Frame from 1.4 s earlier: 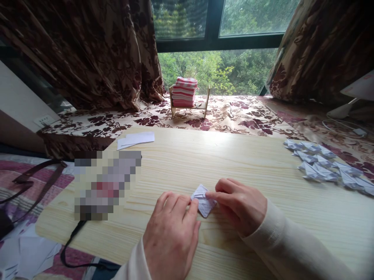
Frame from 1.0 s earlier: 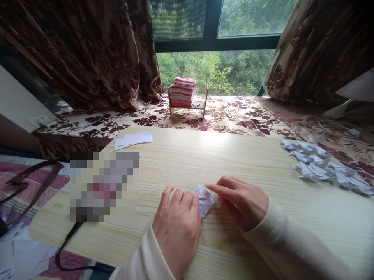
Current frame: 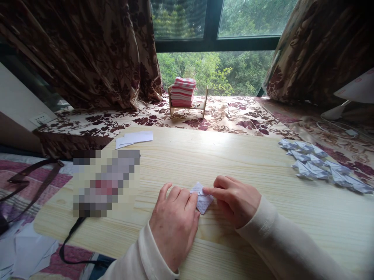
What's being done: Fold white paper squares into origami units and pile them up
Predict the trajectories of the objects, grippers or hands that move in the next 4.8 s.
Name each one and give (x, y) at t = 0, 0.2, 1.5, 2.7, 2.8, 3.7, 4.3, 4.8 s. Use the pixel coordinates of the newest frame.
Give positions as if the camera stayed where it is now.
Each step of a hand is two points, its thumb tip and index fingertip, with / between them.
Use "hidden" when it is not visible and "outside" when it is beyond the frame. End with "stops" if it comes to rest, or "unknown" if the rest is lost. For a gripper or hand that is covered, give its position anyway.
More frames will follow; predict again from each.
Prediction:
folded white paper square: (202, 198) (203, 197) (201, 200) (224, 174) (223, 175) (223, 180) (223, 180) (225, 178)
left hand: (198, 208)/(201, 194) (204, 208)/(201, 187) (194, 211)/(195, 209) (227, 174)/(233, 172) (226, 176)/(235, 173) (217, 175)/(231, 180) (221, 176)/(230, 180) (227, 176)/(229, 177)
right hand: (216, 196)/(203, 194) (215, 197)/(205, 196) (202, 194)/(198, 186) (232, 172)/(228, 174) (232, 172)/(227, 173) (232, 178)/(222, 178) (228, 177)/(223, 171) (228, 173)/(232, 178)

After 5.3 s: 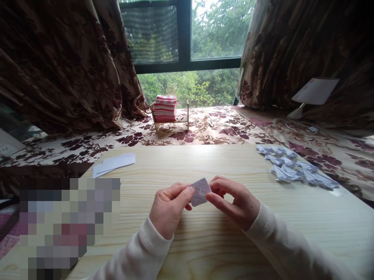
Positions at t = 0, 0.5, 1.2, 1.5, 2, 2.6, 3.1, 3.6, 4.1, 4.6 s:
folded white paper square: (200, 192) (202, 196) (203, 186) (202, 192) (205, 195) (201, 209) (201, 204) stops
left hand: (198, 189)/(203, 193) (202, 192)/(205, 197) (200, 188)/(201, 190) (199, 188)/(200, 190) (199, 191)/(201, 207) (203, 195)/(200, 198) (198, 188)/(195, 194) (198, 191)/(197, 196) stops
right hand: (208, 192)/(209, 199) (211, 191)/(212, 201) (216, 186)/(214, 190) (211, 185)/(209, 184) (204, 192)/(208, 203) (203, 196)/(212, 214) (209, 198)/(209, 208) (210, 194)/(208, 196) (209, 196)/(206, 194) (207, 199)/(207, 198)

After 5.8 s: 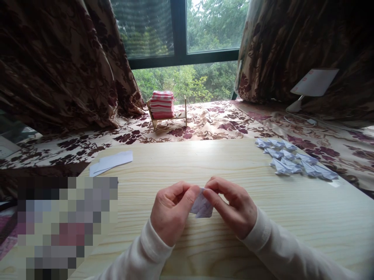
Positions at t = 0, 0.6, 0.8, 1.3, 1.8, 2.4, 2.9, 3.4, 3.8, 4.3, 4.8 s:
folded white paper square: (202, 204) (200, 193) (204, 199) (206, 197) (205, 209) (200, 192) (204, 193) (206, 190) (202, 189) (202, 186) (199, 185)
left hand: (199, 188)/(201, 201) (196, 189)/(203, 199) (199, 195)/(207, 202) (201, 193)/(204, 202) (199, 195)/(202, 210) (195, 186)/(198, 194) (201, 189)/(203, 205) (207, 197)/(200, 212) (202, 198)/(207, 204) (208, 200)/(202, 210) (206, 200)/(206, 208)
right hand: (205, 191)/(207, 202) (206, 185)/(203, 191) (204, 188)/(200, 195) (207, 184)/(204, 190) (204, 190)/(208, 204) (199, 189)/(204, 202) (204, 186)/(209, 206) (210, 182)/(218, 200) (202, 196)/(201, 204) (202, 191)/(201, 200) (203, 193)/(205, 207)

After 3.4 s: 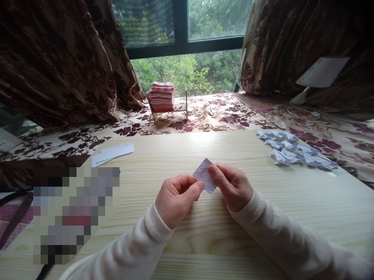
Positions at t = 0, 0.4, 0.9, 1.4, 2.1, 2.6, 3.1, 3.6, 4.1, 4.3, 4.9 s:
folded white paper square: (206, 176) (201, 175) (202, 172) (199, 171) (197, 185) (195, 179) (193, 179) (194, 180) (197, 184) (198, 185) (200, 188)
left hand: (206, 182)/(199, 196) (201, 183)/(206, 189) (207, 184)/(201, 194) (205, 184)/(205, 193) (201, 175)/(202, 181) (193, 170)/(195, 175) (194, 171)/(195, 176) (193, 173)/(197, 177) (197, 177)/(199, 184) (198, 177)/(200, 186) (201, 180)/(203, 188)
right hand: (209, 168)/(217, 185) (201, 180)/(200, 189) (202, 177)/(200, 186) (202, 178)/(204, 192) (201, 176)/(203, 186) (205, 183)/(203, 166) (206, 180)/(200, 176) (207, 177)/(200, 175) (207, 179)/(202, 180) stops

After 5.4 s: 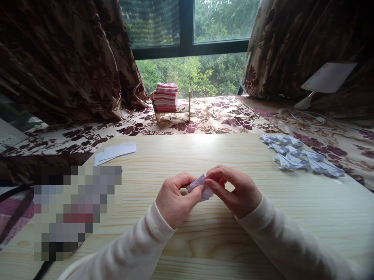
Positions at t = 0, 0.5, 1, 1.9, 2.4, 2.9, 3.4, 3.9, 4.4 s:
folded white paper square: (200, 187) (201, 188) (200, 179) (198, 188) (198, 188) (196, 185) stops
left hand: (206, 187)/(205, 193) (205, 187)/(205, 197) (208, 185)/(206, 181) (206, 191)/(200, 197) (205, 193)/(203, 198) (202, 187)/(200, 193) (203, 187)/(201, 192) (204, 182)/(199, 193) (201, 181)/(202, 193)
right hand: (207, 181)/(207, 184) (206, 182)/(207, 189) (209, 173)/(210, 176) (206, 186)/(205, 188) (210, 186)/(204, 189) (210, 186)/(204, 189) (211, 185)/(200, 186) (212, 186)/(199, 186) (209, 180)/(206, 182)

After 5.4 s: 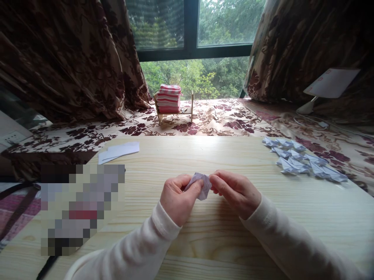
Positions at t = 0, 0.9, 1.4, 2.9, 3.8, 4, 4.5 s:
folded white paper square: (200, 186) (206, 197) (207, 196) (208, 196) (198, 183) stops
left hand: (206, 182)/(211, 190) (208, 184)/(207, 199) (212, 188)/(211, 200) (211, 189)/(212, 201) (203, 180)/(205, 183) (204, 179)/(206, 182) (203, 180)/(205, 187)
right hand: (209, 178)/(211, 191) (212, 184)/(217, 197) (209, 182)/(219, 197) (213, 183)/(220, 197) (210, 189)/(202, 180) (211, 187)/(202, 177) (213, 183)/(203, 179)

